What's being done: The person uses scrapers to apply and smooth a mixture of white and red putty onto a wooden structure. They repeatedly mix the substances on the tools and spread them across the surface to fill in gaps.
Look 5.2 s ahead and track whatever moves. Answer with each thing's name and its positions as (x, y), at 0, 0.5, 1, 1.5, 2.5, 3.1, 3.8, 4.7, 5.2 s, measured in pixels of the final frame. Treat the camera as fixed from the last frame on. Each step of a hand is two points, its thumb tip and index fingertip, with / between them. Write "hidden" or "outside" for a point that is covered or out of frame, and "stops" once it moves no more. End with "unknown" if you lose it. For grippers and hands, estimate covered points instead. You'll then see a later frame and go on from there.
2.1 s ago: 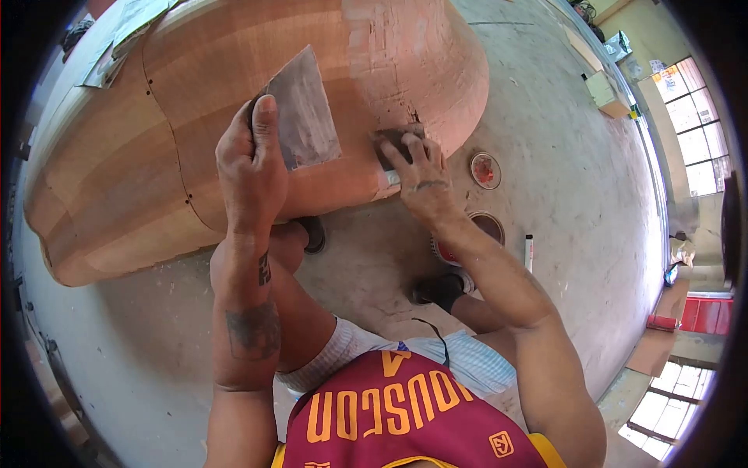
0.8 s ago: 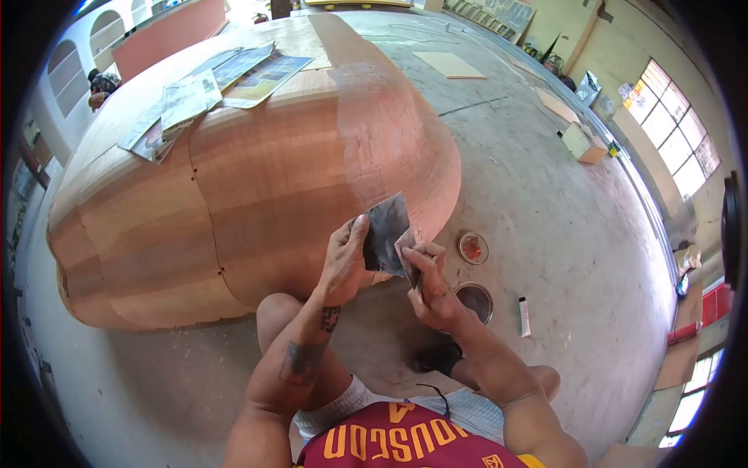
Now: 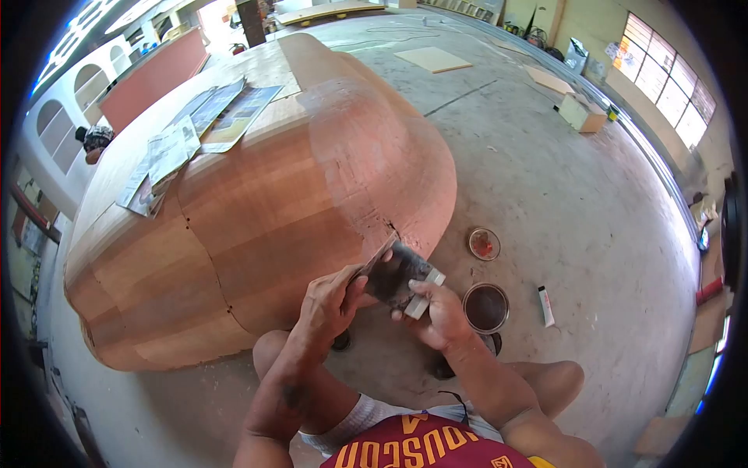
wide metal scraper with dark grip: (376, 257) (289, 244) (282, 240) (279, 242) (333, 250) (372, 247) (314, 253) (301, 243) (300, 241)
small metal scraper with pale grip: (403, 277) (348, 171) (347, 169) (356, 213) (376, 270) (430, 301) (394, 234) (424, 289) (540, 299)
left hand: (363, 279)/(364, 273) (266, 243)/(276, 256) (257, 237)/(269, 261) (255, 240)/(268, 260) (299, 240)/(324, 241) (343, 256)/(351, 259) (290, 249)/(300, 262) (268, 238)/(288, 239) (286, 249)/(268, 236)
right hand: (414, 284)/(403, 269) (352, 197)/(340, 169) (348, 195)/(338, 167) (368, 215)/(352, 207) (389, 292)/(370, 256) (436, 319)/(431, 287) (410, 247)/(392, 223) (435, 302)/(417, 282) (535, 322)/(549, 289)

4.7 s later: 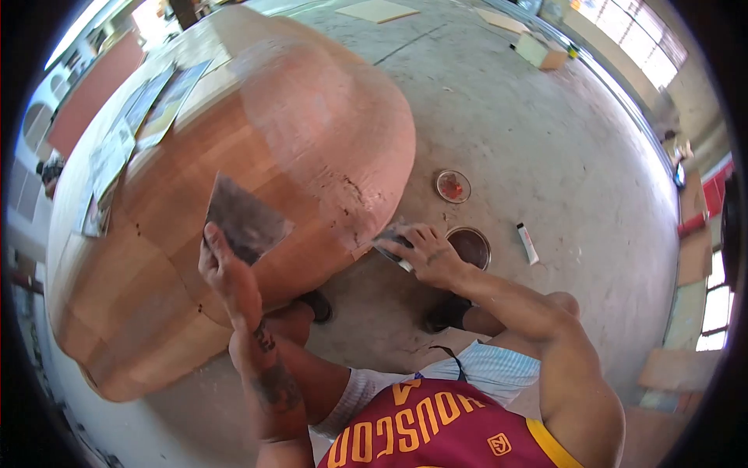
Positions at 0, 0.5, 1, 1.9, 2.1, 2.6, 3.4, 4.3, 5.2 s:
wide metal scraper with dark grip: (244, 221) (249, 218) (283, 227) (301, 191) (298, 174) (294, 186) (270, 194) (317, 197) (496, 223)
small metal scraper with pale grip: (394, 245) (526, 240) (504, 291) (511, 275) (521, 248) (472, 239) (448, 252) (471, 250) (564, 201)
left hand: (206, 225)/(230, 220) (234, 231)/(214, 221) (253, 232)/(265, 229) (272, 195)/(275, 190) (276, 177)/(271, 175) (285, 215)/(260, 177) (264, 224)/(242, 185) (282, 192)/(291, 192) (476, 212)/(490, 214)
right hand: (409, 256)/(385, 239) (523, 265)/(534, 228) (514, 303)/(505, 285) (524, 288)/(515, 273) (531, 265)/(527, 246) (480, 246)/(477, 236) (456, 265)/(454, 265) (479, 251)/(474, 244) (573, 210)/(561, 197)

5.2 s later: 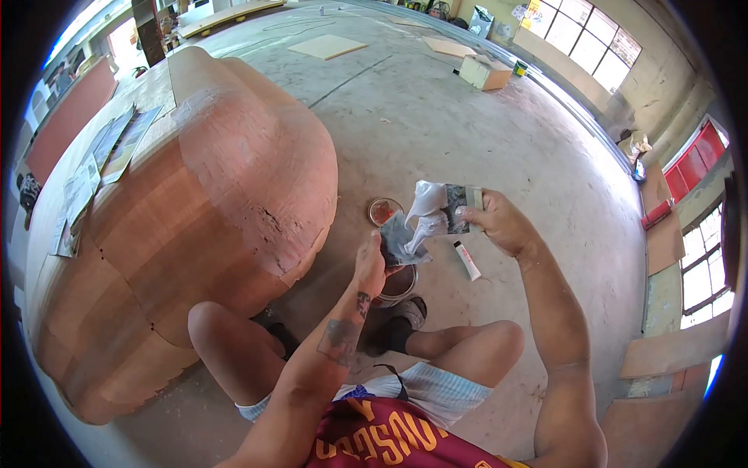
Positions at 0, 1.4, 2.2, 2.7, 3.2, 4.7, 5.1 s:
wide metal scraper with dark grip: (400, 240) (373, 232) (374, 242) (362, 247) (264, 218) (238, 221) (270, 219)
small metal scraper with pale grip: (451, 207) (423, 256) (433, 251) (407, 266) (414, 217) (395, 187) (407, 173)
left hand: (377, 231)/(395, 232) (335, 225)/(358, 219) (338, 236)/(357, 233) (325, 240)/(347, 238) (226, 218)/(241, 212) (208, 221)/(211, 218) (242, 218)/(251, 215)
right hand: (460, 214)/(449, 204) (418, 271)/(410, 235) (434, 274)/(442, 252) (403, 289)/(408, 266) (424, 221)/(418, 215) (400, 185)/(397, 180) (413, 173)/(409, 166)

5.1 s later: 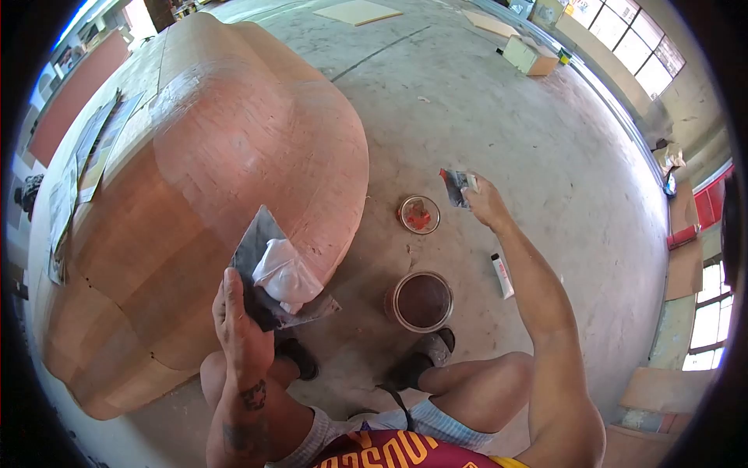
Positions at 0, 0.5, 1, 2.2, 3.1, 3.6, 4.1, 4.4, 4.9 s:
wide metal scraper with dark grip: (272, 274) (279, 262) (339, 236) (266, 271) (289, 248) (276, 262) (279, 256) (274, 264) (268, 295)
small metal scraper with pale grip: (458, 187) (429, 208) (468, 231) (428, 233) (429, 242) (428, 230) (415, 213) (412, 211) (399, 223)
round metal can lid with red paste: (418, 214) (418, 214) (418, 214) (418, 214) (421, 214) (428, 193) stops
left hand: (233, 278)/(246, 266) (241, 259)/(243, 256) (289, 236)/(315, 228) (280, 279)/(243, 268) (304, 231)/(266, 253) (288, 251)/(251, 265) (266, 246)/(267, 253) (309, 283)/(253, 267) (284, 317)/(243, 284)
right hand: (467, 190)/(462, 178) (432, 206)/(432, 204) (471, 240)/(457, 212) (435, 230)/(432, 226) (437, 236)/(430, 233) (434, 228)/(431, 225) (422, 212)/(421, 209) (420, 209)/(421, 210) (407, 221)/(406, 216)

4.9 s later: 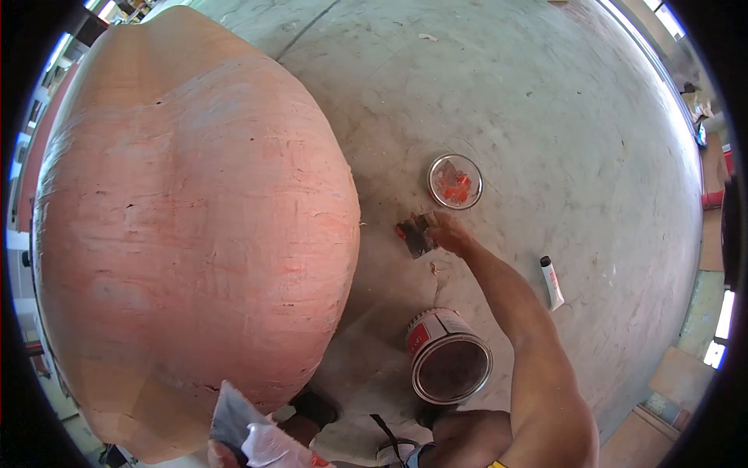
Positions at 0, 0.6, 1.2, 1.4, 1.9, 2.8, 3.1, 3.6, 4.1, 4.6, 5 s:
wide metal scraper with dark grip: (248, 431) outside hidden hidden hidden outside outside outside outside outside outside
small metal scraper with pale grip: (416, 235) hidden hidden hidden hidden outside outside outside outside hidden outside
left hand: (273, 451)/(215, 429) outside unknown

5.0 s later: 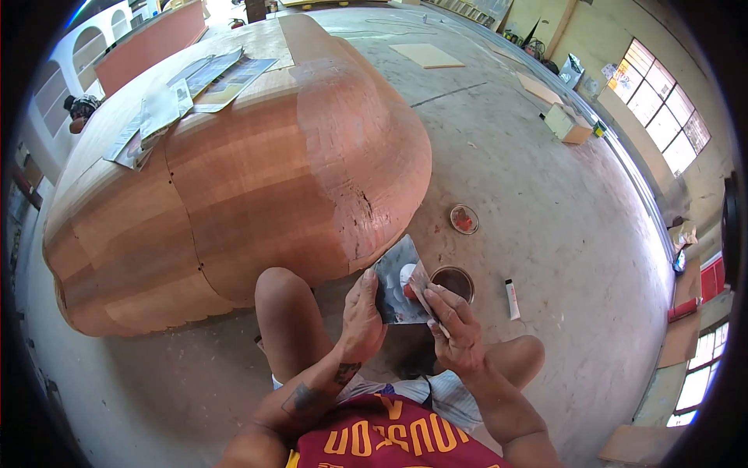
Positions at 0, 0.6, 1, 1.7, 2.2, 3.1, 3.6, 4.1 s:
wide metal scraper with dark grip: (401, 284) (386, 268) (382, 265) (383, 276) (381, 273) (391, 272) (395, 274) (408, 274)
small metal scraper with pale grip: (425, 297) (467, 292) (439, 279) (403, 293) (399, 287) (449, 292) (454, 296) (457, 304)
left hand: (368, 271)/(392, 265) (345, 260)/(368, 252) (340, 255)/(368, 251) (356, 270)/(381, 274) (353, 271)/(378, 271) (352, 265)/(378, 256) (353, 266)/(378, 259) (371, 261)/(395, 257)
right hand: (433, 319)/(430, 293) (477, 308)/(472, 287) (463, 295)/(443, 266) (426, 305)/(406, 276) (424, 302)/(407, 275) (442, 311)/(465, 282) (459, 306)/(461, 279) (452, 314)/(458, 290)

